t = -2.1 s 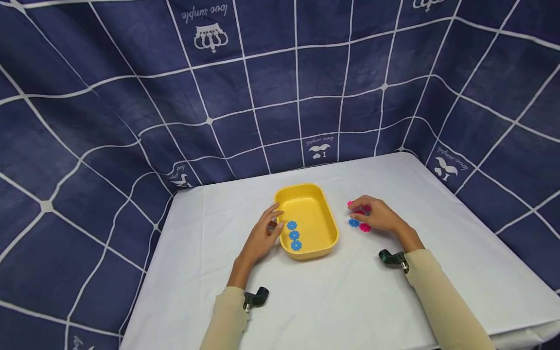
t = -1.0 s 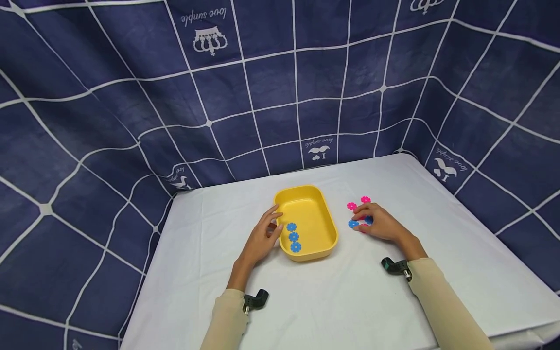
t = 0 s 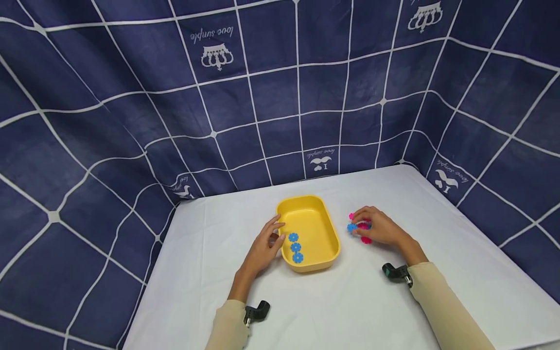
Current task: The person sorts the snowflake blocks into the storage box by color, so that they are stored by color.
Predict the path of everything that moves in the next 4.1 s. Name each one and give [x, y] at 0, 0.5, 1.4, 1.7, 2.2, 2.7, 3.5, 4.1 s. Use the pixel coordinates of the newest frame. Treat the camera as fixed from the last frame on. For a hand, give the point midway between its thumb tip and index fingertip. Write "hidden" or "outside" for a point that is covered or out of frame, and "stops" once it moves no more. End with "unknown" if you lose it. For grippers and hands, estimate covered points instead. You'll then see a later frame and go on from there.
blue snowflake block: [352, 227] [351, 222] [334, 209] [325, 204] [310, 202] [297, 205] [289, 213] [289, 222]
right hand: [351, 232] [351, 226] [334, 212] [324, 208] [309, 204] [295, 206] [288, 216] [287, 224]

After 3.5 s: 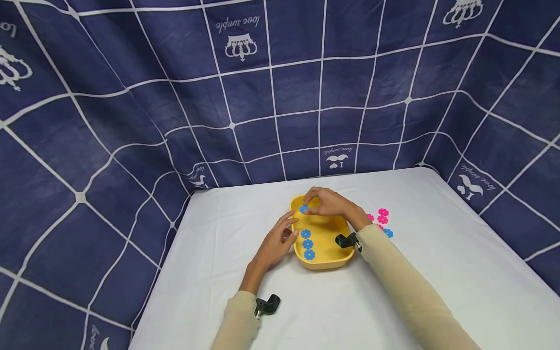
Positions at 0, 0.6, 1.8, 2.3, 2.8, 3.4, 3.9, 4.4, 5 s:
blue snowflake block: [304, 209] [303, 218] [304, 225] stops
right hand: [302, 212] [301, 220] [301, 228] [301, 226] [300, 219] [300, 212] [305, 205] [318, 201] [337, 205]

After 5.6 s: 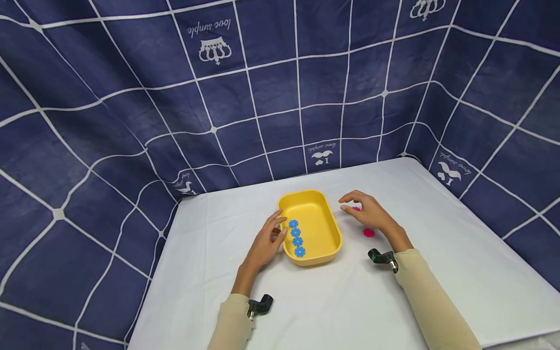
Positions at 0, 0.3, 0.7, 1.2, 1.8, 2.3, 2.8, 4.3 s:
blue snowflake block: [374, 224] [374, 224] [374, 224] [374, 224] [374, 224] [373, 224] [376, 221] [347, 197]
right hand: [340, 207] [350, 208] [364, 210] [372, 216] [375, 224] [375, 227] [377, 223] [348, 199]

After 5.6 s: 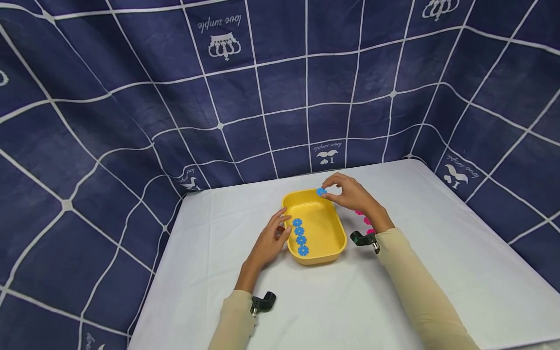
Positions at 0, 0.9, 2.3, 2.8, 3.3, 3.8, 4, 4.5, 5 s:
blue snowflake block: [321, 192] [304, 194] [294, 207] [294, 209] stops
right hand: [321, 193] [303, 195] [293, 208] stops

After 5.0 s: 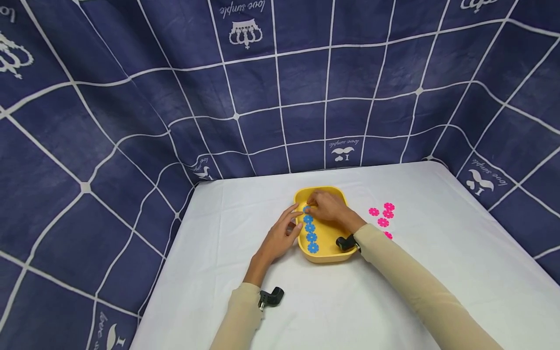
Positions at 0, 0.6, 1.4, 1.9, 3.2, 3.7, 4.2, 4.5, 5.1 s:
right hand: [305, 208] [304, 200] [307, 190] [317, 183] [358, 178] [371, 179] [372, 188] [372, 197] [373, 211]

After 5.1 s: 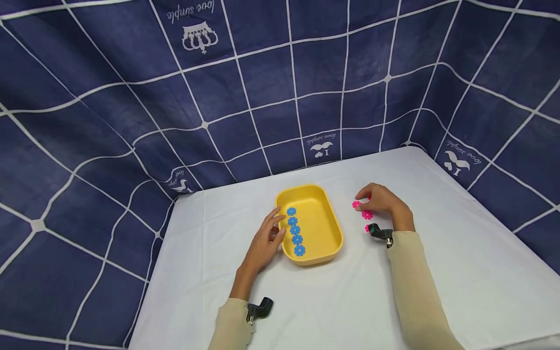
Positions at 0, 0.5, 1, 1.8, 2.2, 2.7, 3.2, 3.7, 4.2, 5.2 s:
pink snowflake block: [357, 205] [355, 202] [356, 201] [355, 194] [355, 189] [355, 185] [350, 184] [341, 184] [329, 185] [301, 196]
right hand: [356, 204] [356, 204] [356, 203] [356, 196] [355, 191] [357, 187] [351, 185] [342, 186] [330, 187] [300, 198]

